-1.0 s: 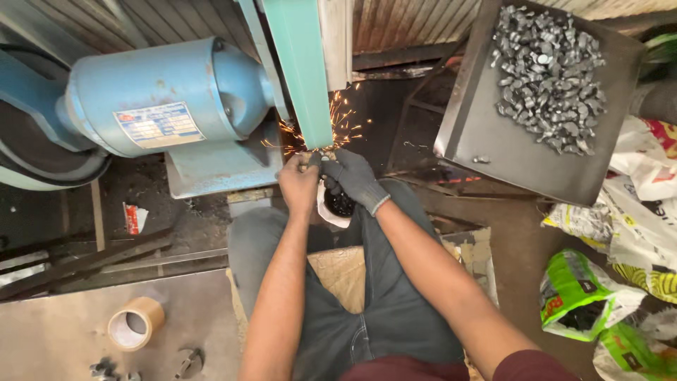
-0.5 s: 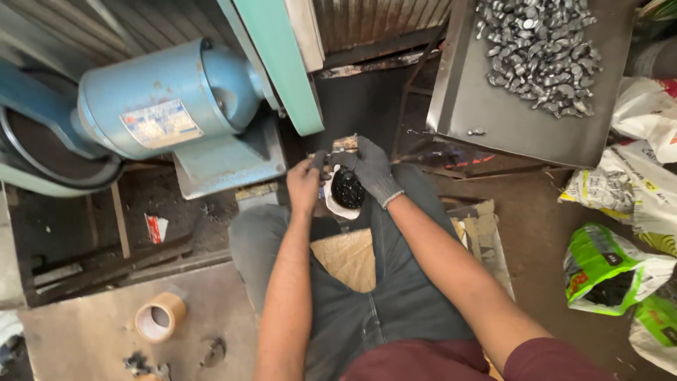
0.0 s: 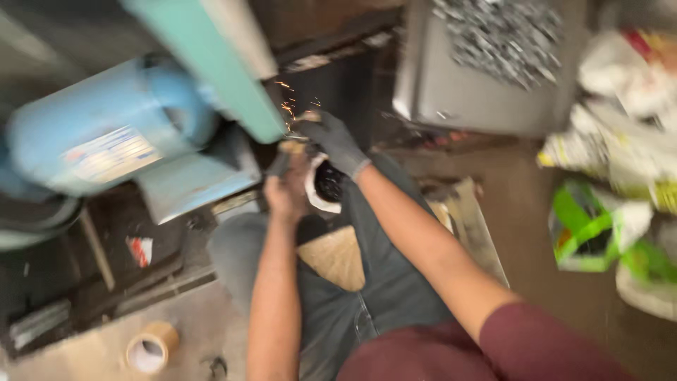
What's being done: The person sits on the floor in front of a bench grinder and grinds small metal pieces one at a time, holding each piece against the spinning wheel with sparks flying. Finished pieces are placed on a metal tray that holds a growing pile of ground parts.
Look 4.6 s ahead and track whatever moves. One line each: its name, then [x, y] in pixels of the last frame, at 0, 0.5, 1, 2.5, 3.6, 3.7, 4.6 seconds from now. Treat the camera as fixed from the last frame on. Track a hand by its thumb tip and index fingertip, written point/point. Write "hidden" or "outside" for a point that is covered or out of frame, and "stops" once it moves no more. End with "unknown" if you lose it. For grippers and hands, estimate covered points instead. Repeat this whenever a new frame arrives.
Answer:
small shiny metal piece: [445, 115] [451, 121] [324, 200] [343, 127] [342, 118] [342, 117] [383, 64]
left hand: [275, 172]/[292, 148] [338, 199]/[334, 183] [346, 179]/[338, 155] [327, 143]/[329, 142] [330, 141]/[325, 130] [333, 133]/[326, 121] [361, 98]/[363, 86]
right hand: [305, 128]/[301, 126] [450, 128]/[460, 121] [349, 170]/[338, 163] [339, 134]/[333, 124] [335, 133]/[330, 131] [340, 121]/[336, 120] [376, 74]/[374, 76]

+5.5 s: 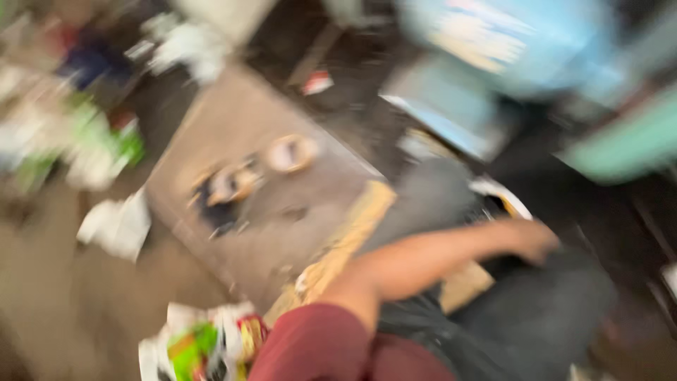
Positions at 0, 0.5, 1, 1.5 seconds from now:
left hand: [544, 262]/[553, 254] [529, 256]/[549, 251] [560, 206]/[562, 198] [532, 162]/[529, 123]

